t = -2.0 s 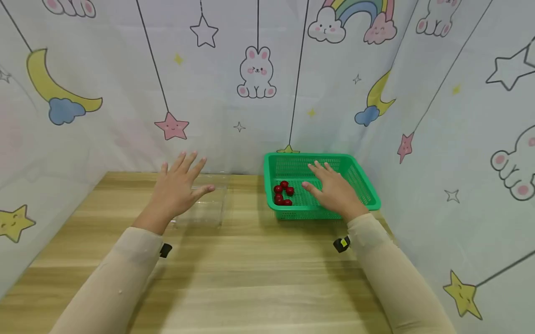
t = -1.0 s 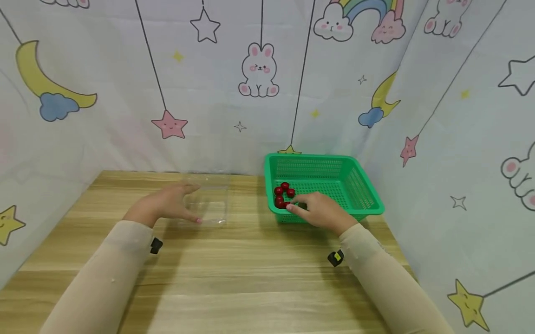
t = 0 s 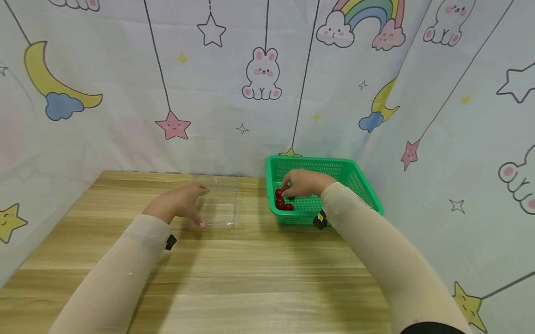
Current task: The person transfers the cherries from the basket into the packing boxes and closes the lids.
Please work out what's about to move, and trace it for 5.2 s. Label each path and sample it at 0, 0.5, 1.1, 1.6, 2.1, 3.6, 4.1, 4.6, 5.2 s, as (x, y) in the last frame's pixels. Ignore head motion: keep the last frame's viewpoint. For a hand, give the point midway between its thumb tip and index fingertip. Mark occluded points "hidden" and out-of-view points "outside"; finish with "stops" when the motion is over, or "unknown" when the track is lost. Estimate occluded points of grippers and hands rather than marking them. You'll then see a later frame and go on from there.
red cherry: (283, 207) (283, 207) (280, 205) (282, 198) (261, 181) (228, 220) stops
right hand: (277, 194) (273, 205) (274, 209) (280, 197) (256, 183) (237, 199) (275, 192) (282, 201) (283, 207)

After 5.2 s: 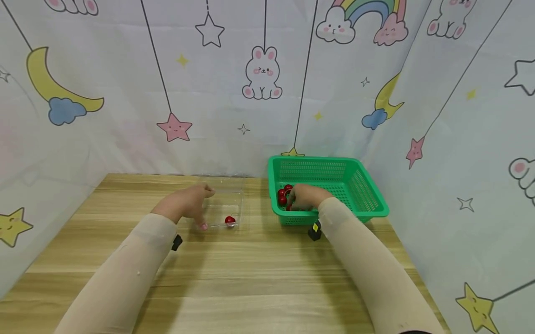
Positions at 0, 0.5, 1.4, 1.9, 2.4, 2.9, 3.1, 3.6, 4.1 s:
red cherry: (290, 206) (294, 202) (264, 179) (226, 214) (220, 219) (220, 222) stops
right hand: (285, 208) (288, 201) (259, 183) (223, 213) (215, 217) (219, 214) (229, 208) (278, 192) (288, 202)

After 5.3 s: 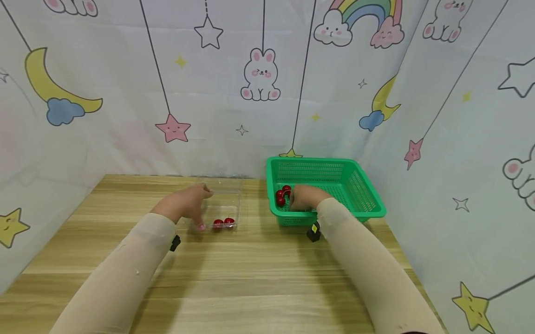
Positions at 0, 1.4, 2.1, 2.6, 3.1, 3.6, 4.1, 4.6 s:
red cherry: hidden (236, 204) (227, 217) (233, 214) stops
right hand: (289, 209) (231, 205) (222, 215) (253, 196) (281, 204) (278, 212) (278, 212) (281, 207)

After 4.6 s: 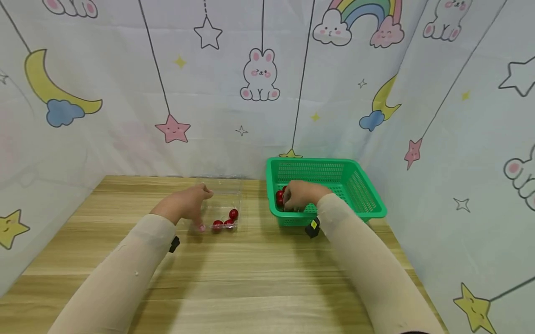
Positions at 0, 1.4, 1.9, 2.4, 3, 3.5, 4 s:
right hand: (280, 208) (220, 214) (225, 207) (258, 181) (285, 178) (286, 189) (287, 193)

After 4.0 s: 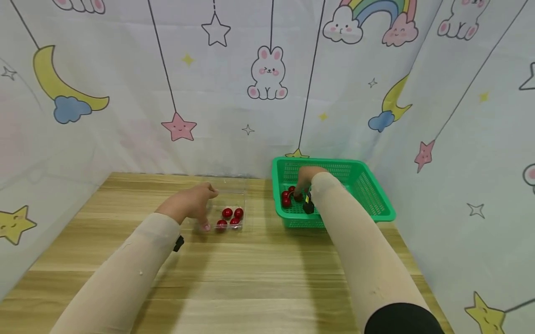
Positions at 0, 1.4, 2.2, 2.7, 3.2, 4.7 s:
red cherry: (298, 197) (301, 191) (261, 179) (224, 208) (215, 217) (216, 215)
right hand: (293, 194) (294, 192) (257, 180) (221, 207) (213, 215) (282, 184)

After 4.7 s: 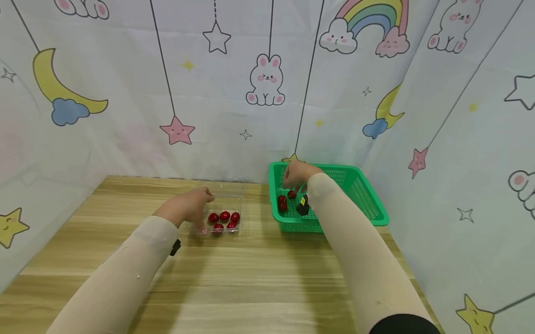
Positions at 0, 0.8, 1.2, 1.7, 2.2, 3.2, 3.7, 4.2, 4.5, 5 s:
red cherry: (283, 207) (283, 207) (283, 207) (287, 204) (288, 202) (288, 182) (258, 196) (228, 210) (225, 216) (222, 219)
right hand: (279, 187) (283, 198) (284, 196) (284, 197) (283, 202) (285, 178) (254, 177) (223, 209) (222, 220) (219, 216)

